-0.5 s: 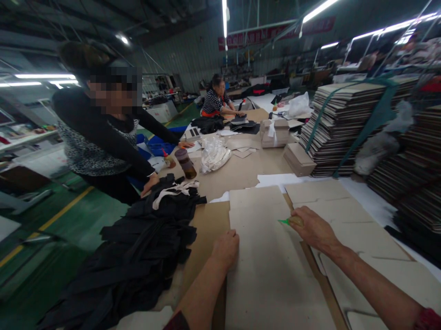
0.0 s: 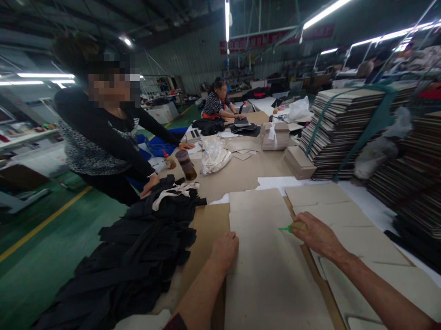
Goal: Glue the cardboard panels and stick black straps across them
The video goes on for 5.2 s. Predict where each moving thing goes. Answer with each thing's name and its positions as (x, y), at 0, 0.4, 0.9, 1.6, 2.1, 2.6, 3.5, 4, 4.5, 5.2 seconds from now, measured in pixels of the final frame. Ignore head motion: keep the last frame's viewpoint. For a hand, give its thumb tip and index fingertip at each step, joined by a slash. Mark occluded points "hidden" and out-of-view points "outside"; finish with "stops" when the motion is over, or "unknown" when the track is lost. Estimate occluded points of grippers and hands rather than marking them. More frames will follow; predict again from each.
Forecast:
glue bottle with green nozzle: (300, 227) (297, 207) (283, 199) (282, 197) (251, 202) (253, 199) outside hidden hidden outside
left hand: (232, 246)/(238, 245) (230, 242)/(234, 241) (230, 228)/(237, 224) (231, 229)/(237, 225) (232, 230)/(238, 225) (233, 231)/(238, 225) (234, 226)/(240, 216) outside outside unknown
right hand: (294, 226)/(295, 225) (290, 206)/(293, 204) (281, 198)/(280, 196) (279, 198)/(280, 196) (249, 201)/(249, 199) (251, 199)/(250, 196) outside unknown

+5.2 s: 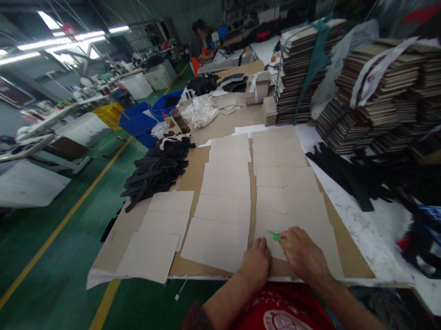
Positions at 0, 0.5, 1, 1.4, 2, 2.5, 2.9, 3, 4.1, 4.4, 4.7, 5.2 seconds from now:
glue bottle with green nozzle: (287, 240) (289, 242) (310, 239) (354, 268) (349, 261) (349, 254) (333, 219) (331, 217) (330, 211) (295, 209) (283, 206) (280, 203)
left hand: (268, 265)/(267, 249) (267, 268)/(268, 249) (266, 272)/(269, 245) (273, 269)/(272, 245) (271, 270)/(272, 245) (273, 273)/(272, 246) (260, 222)/(263, 221) stops
right hand: (285, 243)/(281, 242) (288, 241)/(287, 242) (302, 236)/(305, 233) (345, 264)/(347, 260) (341, 260)/(342, 258) (340, 249)/(342, 247) (327, 216)/(329, 214) (325, 215)/(327, 213) (324, 209)/(327, 207) (290, 208)/(292, 206) (280, 205)/(281, 205) (279, 202)/(279, 203)

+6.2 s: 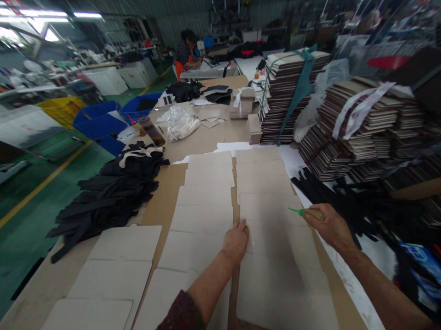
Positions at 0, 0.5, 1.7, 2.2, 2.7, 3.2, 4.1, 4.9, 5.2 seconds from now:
glue bottle with green nozzle: (313, 214) (308, 213) (267, 213) (268, 211) (283, 196) (296, 187) (292, 186) (257, 186) (259, 186)
left hand: (243, 235)/(247, 232) (243, 230)/(246, 230) (246, 229)/(247, 227) (246, 228)/(248, 227) (241, 227)/(245, 227) (239, 203)/(243, 201) stops
right hand: (305, 213)/(309, 211) (303, 213)/(304, 211) (262, 212)/(263, 212) (266, 211)/(266, 210) (277, 194)/(281, 192) (291, 187)/(293, 186) (288, 185)/(290, 185) (254, 186)/(254, 186) (258, 186)/(258, 184)

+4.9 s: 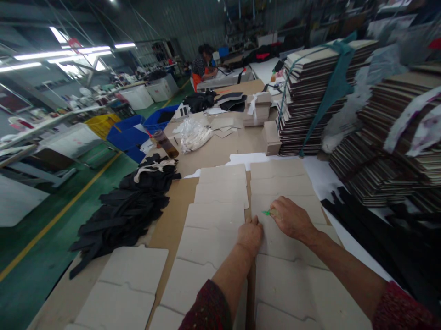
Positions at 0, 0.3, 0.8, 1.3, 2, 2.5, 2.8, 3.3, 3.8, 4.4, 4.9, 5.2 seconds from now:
glue bottle with green nozzle: (277, 213) (280, 213) (286, 195) (278, 188) (278, 188) (277, 185) (314, 180) (313, 186) (317, 188) (306, 167) stops
left hand: (259, 229)/(259, 228) (259, 230)/(260, 228) (256, 229)/(259, 229) (259, 207)/(262, 198) (258, 209)/(259, 210) (256, 208)/(260, 206) (255, 208)/(259, 205) stops
right hand: (274, 213)/(273, 212) (279, 212)/(279, 211) (279, 196)/(282, 192) (274, 189)/(274, 186) (276, 188)/(275, 187) (274, 185)/(275, 183) (307, 181)/(311, 178) (309, 187)/(309, 185) (312, 189)/(313, 187) (301, 168)/(303, 166) stops

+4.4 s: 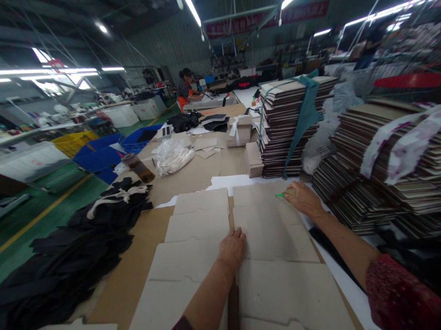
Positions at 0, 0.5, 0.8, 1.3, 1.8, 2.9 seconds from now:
glue bottle with green nozzle: (291, 192) (292, 191) (290, 193) (268, 194) (252, 194) (327, 262)
right hand: (286, 194)/(288, 191) (289, 192)/(287, 188) (286, 193)/(286, 189) (264, 195)/(266, 192) (250, 196)/(249, 194) (337, 253)/(320, 250)

